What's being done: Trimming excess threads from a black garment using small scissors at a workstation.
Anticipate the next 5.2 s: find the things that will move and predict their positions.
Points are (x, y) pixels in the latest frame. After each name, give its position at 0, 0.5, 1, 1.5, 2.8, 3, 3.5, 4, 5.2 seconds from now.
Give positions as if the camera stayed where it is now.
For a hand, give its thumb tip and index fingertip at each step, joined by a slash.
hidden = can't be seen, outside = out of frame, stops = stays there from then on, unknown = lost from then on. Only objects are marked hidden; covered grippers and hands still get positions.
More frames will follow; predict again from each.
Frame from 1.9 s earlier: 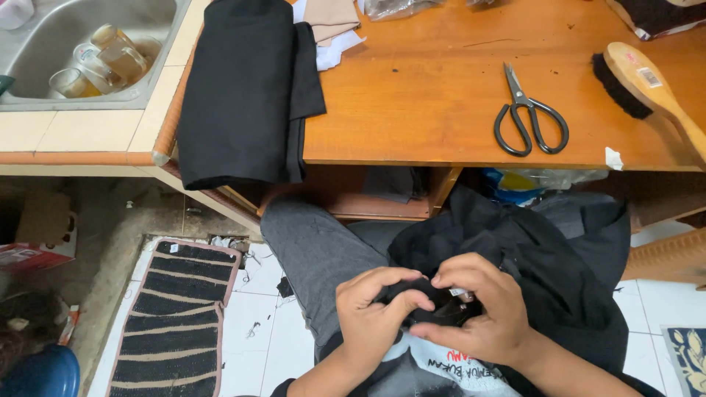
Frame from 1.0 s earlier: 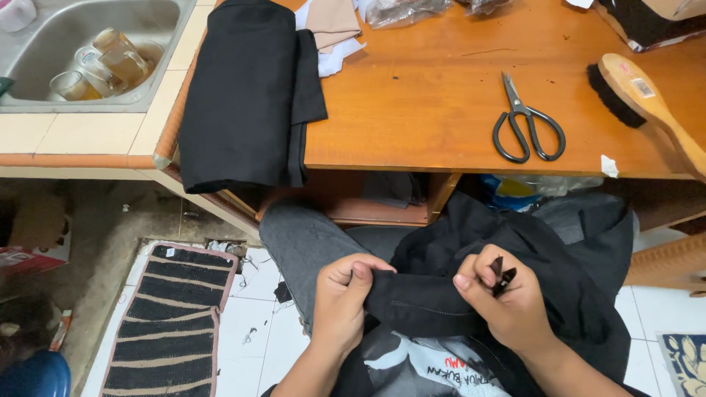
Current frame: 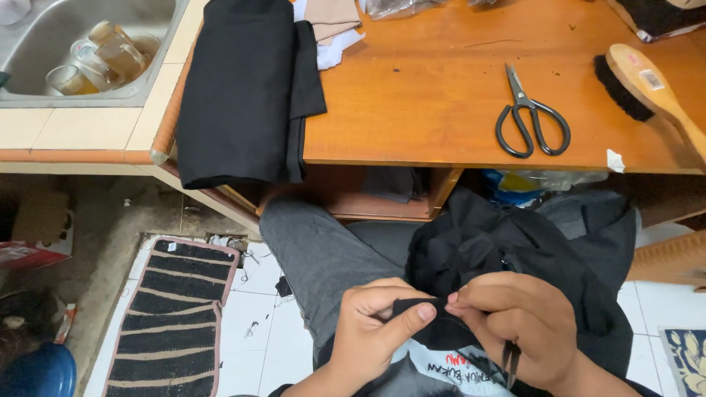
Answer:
small black thread snips: (511, 360) (470, 361) (511, 333) (495, 346) (458, 297) (480, 324) (458, 301) (470, 299) (451, 297)
left hand: (435, 308)/(436, 304) (443, 313)/(440, 303) (438, 305)/(439, 301) (443, 307)/(439, 305) (431, 294)/(432, 299) (432, 293)/(433, 296) (425, 290)/(429, 298) (422, 296)/(427, 298) (430, 293)/(440, 293)
right hand: (451, 310)/(493, 333) (447, 314)/(469, 328) (466, 301)/(500, 326) (453, 303)/(492, 326) (457, 309)/(465, 283) (468, 336)/(482, 300) (452, 321)/(447, 281) (472, 313)/(446, 288) (450, 305)/(446, 285)

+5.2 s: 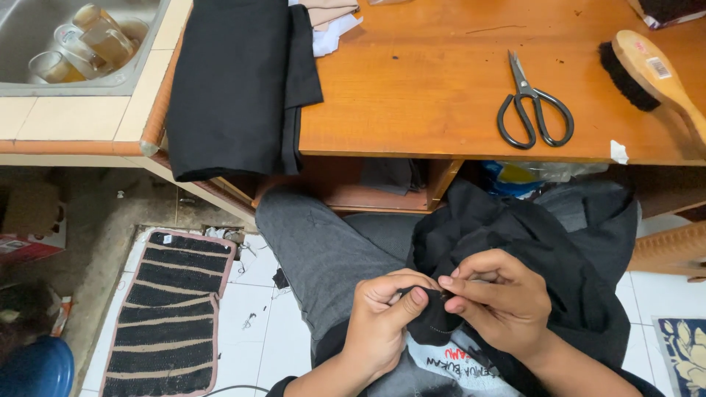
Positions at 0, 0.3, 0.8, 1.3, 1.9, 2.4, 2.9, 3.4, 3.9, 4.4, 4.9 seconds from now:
small black thread snips: (450, 293) (451, 295) (450, 295) (450, 294) (458, 297) (459, 302) (457, 300) (464, 294) (451, 295) stops
left hand: (429, 289)/(439, 289) (433, 293)/(440, 292) (432, 292)/(438, 297) (433, 293)/(439, 297) (440, 307)/(436, 304) (442, 308)/(433, 301) (443, 309)/(436, 300) (443, 307)/(431, 302) (427, 293)/(432, 297) stops
right hand: (450, 301)/(445, 281) (450, 301)/(452, 281) (450, 301)/(446, 281) (450, 297)/(445, 282) (451, 302)/(460, 273) (453, 311)/(460, 279) (448, 309)/(455, 274) (459, 303)/(464, 268) (452, 303)/(443, 285) (452, 302)/(445, 292) (450, 304)/(445, 284)

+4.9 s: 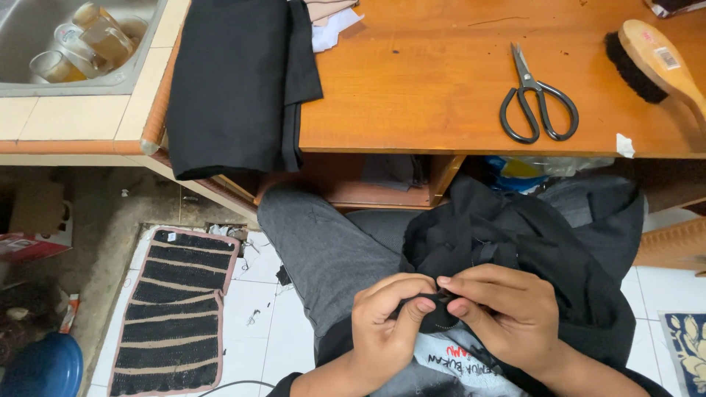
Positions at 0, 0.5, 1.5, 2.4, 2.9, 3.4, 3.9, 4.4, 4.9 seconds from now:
small black thread snips: (450, 294) (459, 291) (454, 296) (455, 293) (448, 296) (454, 294) (454, 295) (489, 293) hidden
right hand: (450, 302)/(444, 282) (463, 293)/(455, 283) (446, 305)/(442, 287) (451, 300)/(446, 285) (447, 302)/(445, 290) (453, 300)/(450, 288) (446, 304)/(445, 285) (451, 317)/(447, 285) (493, 275)/(475, 286)

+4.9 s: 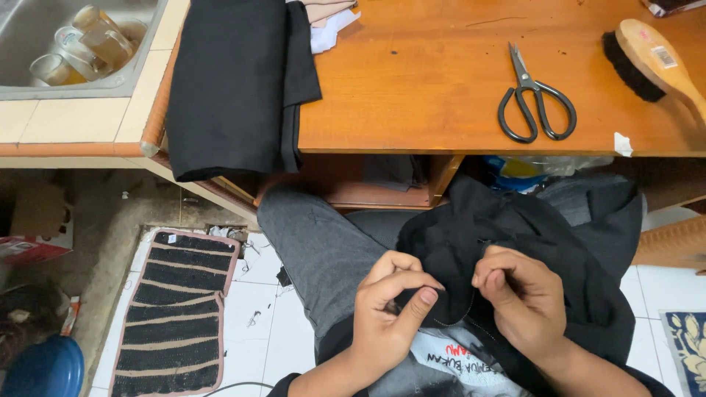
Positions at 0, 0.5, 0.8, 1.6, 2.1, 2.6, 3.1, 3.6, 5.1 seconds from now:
black trousers: (516, 243) (517, 240) (517, 245) (517, 246) (515, 250) (516, 249) (517, 251) (517, 243) (519, 258)
small black thread snips: hidden hidden hidden (483, 282) (479, 291) (488, 292) (493, 297) (505, 277) (454, 295)
left hand: (435, 287)/(442, 286) (459, 304)/(451, 298) (442, 292)/(446, 296) (431, 281)/(443, 286) (388, 262)/(394, 266) (433, 289)/(434, 294) (444, 298)/(445, 305) (448, 299)/(451, 303) (447, 298)/(443, 295)
right hand: (491, 273)/(473, 284) (494, 265)/(481, 287) (477, 277)/(465, 290) (444, 293)/(450, 283) (441, 288)/(453, 297) (451, 291)/(442, 283) (446, 295)/(442, 298) (476, 272)/(465, 276) (461, 283)/(447, 311)

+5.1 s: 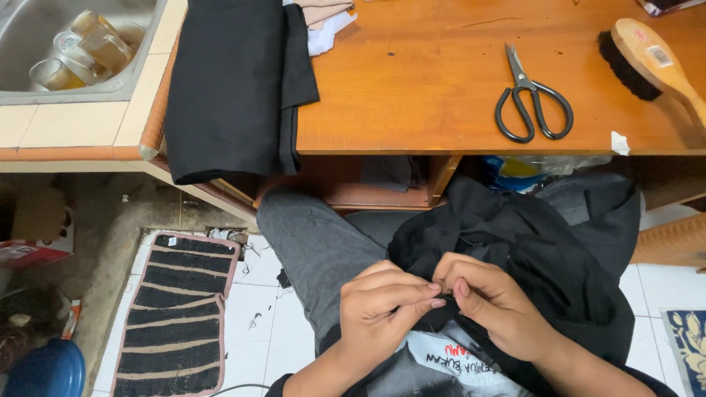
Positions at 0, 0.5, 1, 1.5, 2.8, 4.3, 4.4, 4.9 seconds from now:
black trousers: (514, 258) (516, 258) (516, 258) (516, 258) (515, 259) (515, 243) stops
left hand: (443, 298)/(440, 295) (442, 298)/(441, 298) (445, 300)/(444, 297) (444, 299)/(442, 296) (444, 295)/(440, 292) (448, 302)/(440, 273) stops
right hand: (457, 283)/(444, 311) (456, 281)/(460, 314) (455, 280)/(452, 311) (458, 277)/(465, 314) (460, 276)/(458, 308) (469, 268)/(476, 283) (465, 269)/(474, 282) (465, 269)/(481, 288)

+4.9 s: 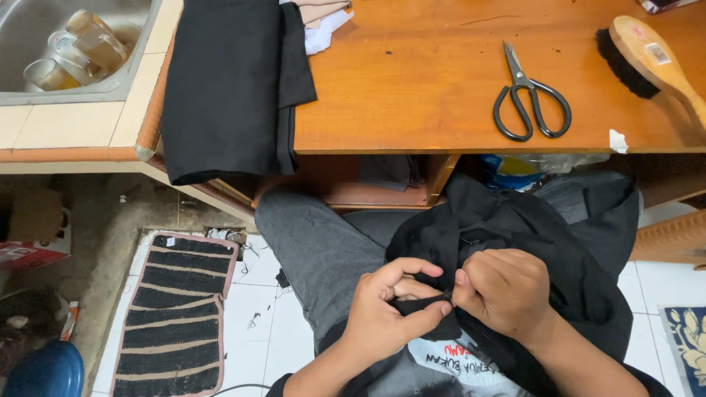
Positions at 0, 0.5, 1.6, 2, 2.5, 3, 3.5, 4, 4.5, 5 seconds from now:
black trousers: (514, 243) (514, 240) (498, 292) (514, 240) (491, 302) (512, 276) (499, 273) (483, 295) (476, 297) (484, 295)
small black thread snips: hidden hidden (538, 275) (483, 295) (504, 279) (526, 280) (546, 281) (651, 203) (606, 246) (571, 253)
left hand: (446, 302)/(438, 276) (446, 301)/(438, 275) (442, 302)/(445, 296) (449, 307)/(430, 252) (456, 310)/(429, 253) (442, 284)/(444, 280) (423, 266)/(427, 263) (365, 297)/(336, 313) (385, 313)/(388, 314) (379, 291)/(373, 301)
right hand: (463, 268)/(479, 287) (474, 263)/(484, 284) (499, 265)/(498, 269) (456, 291)/(445, 291) (481, 270)/(481, 286) unknown

